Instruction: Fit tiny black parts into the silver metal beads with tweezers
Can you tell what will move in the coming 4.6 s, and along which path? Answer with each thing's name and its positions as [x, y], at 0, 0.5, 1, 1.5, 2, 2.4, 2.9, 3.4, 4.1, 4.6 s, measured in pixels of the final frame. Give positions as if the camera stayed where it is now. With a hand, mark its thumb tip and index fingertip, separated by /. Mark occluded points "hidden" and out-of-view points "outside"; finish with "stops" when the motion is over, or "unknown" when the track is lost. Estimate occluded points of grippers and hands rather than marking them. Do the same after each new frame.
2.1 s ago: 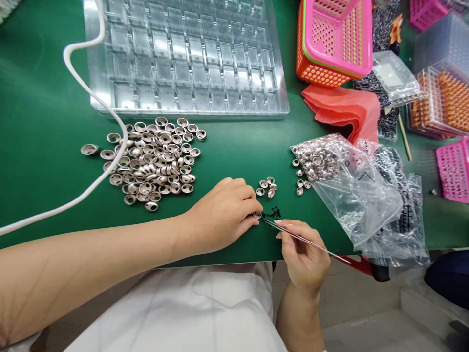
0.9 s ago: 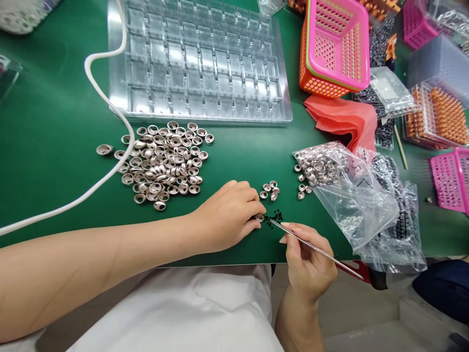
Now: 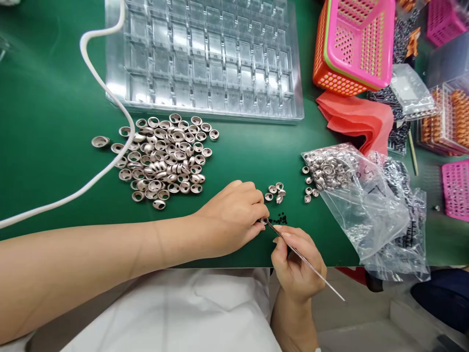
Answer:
metal tweezers: [306, 261] [305, 260] [305, 259] [326, 250] [319, 249] [357, 257] [334, 240] [317, 239] [312, 241] [307, 241]
right hand: [278, 240]/[283, 237] [278, 239]/[283, 235] [278, 239]/[283, 236] [308, 242]/[320, 226] [323, 248]/[340, 216] [337, 248]/[325, 227] [314, 234]/[337, 215] [326, 236]/[315, 227] [323, 240]/[298, 233] [316, 241]/[290, 231]

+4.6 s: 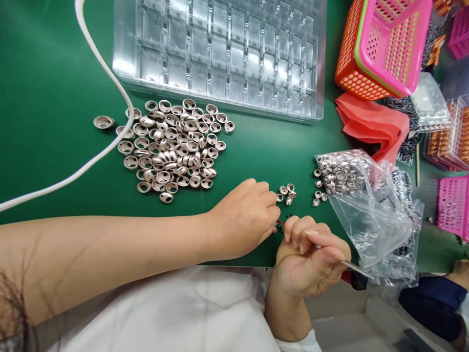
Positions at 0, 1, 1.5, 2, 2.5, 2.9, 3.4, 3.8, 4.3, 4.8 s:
metal tweezers: [328, 251] [329, 254] [330, 255] [330, 254] [324, 255] [321, 243] [325, 243] [325, 244] [322, 244] [319, 236]
right hand: [337, 252]/[309, 238] [339, 257]/[312, 242] [340, 258]/[314, 244] [340, 254]/[314, 243] [333, 256]/[305, 243] [338, 245]/[304, 244] [350, 250]/[315, 248] [345, 248]/[311, 247] [340, 242]/[307, 250] [342, 236]/[310, 246]

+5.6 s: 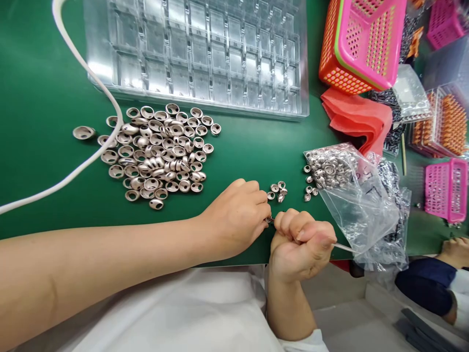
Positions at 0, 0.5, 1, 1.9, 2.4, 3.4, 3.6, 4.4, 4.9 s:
metal tweezers: [311, 235] [310, 236] [294, 237] [311, 238] [310, 241] [326, 240] [331, 245] [337, 251] [346, 265]
right hand: [330, 235]/[301, 241] [325, 231]/[297, 242] [308, 235]/[284, 247] [329, 234]/[299, 244] [320, 232]/[295, 247] [362, 243]/[328, 250] [366, 249]/[331, 255] [362, 250]/[332, 256] [363, 265]/[334, 268]

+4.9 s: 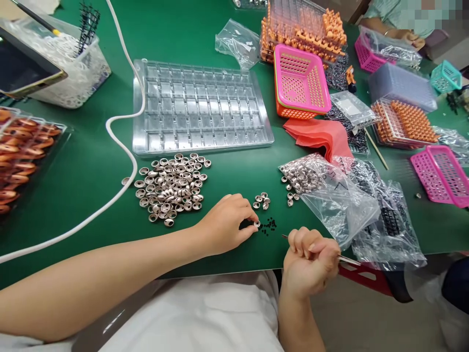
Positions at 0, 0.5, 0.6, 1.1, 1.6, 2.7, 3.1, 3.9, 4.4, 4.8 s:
metal tweezers: [321, 249] [291, 231] [288, 230] [284, 228] [284, 228] [295, 233] [313, 237] [298, 220] [292, 242] [310, 253]
left hand: [255, 227]/[256, 225] [256, 228]/[255, 227] [256, 228]/[255, 227] [256, 228]/[255, 228] [256, 228]/[256, 228] [234, 221]/[235, 224] [243, 213]/[246, 201] [248, 226]/[248, 222] [247, 231]/[253, 219] [251, 231]/[252, 227]
right hand: [334, 245]/[312, 254] [300, 225]/[284, 238] [296, 223]/[282, 236] [291, 220]/[278, 234] [291, 221]/[277, 234] [313, 225]/[295, 240] [319, 231]/[307, 241] [290, 227]/[325, 210] [304, 236]/[296, 211] [297, 233]/[292, 214]

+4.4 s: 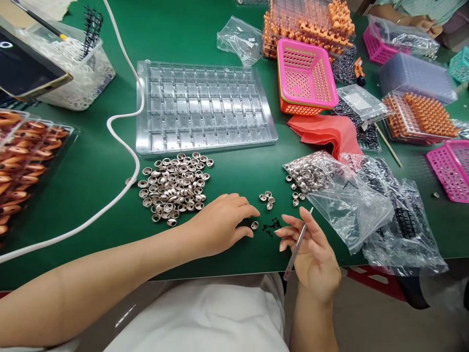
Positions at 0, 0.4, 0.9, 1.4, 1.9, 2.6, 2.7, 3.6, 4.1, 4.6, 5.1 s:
metal tweezers: [298, 244] [317, 256] [321, 245] [317, 237] [309, 237] [308, 238] [311, 242] [302, 264] [305, 260] [308, 248] [308, 253]
left hand: [251, 232]/[256, 219] [255, 232]/[256, 228] [255, 233]/[256, 230] [256, 229]/[259, 226] stops
right hand: [311, 238]/[302, 212] [303, 235]/[297, 215] [311, 240]/[298, 222] [298, 233]/[297, 227] [293, 235]/[295, 232] [291, 235]/[293, 232] [292, 238]/[293, 233] [280, 250]/[283, 243] [285, 248]/[289, 243] [289, 243]/[290, 237] [288, 247]/[289, 240]

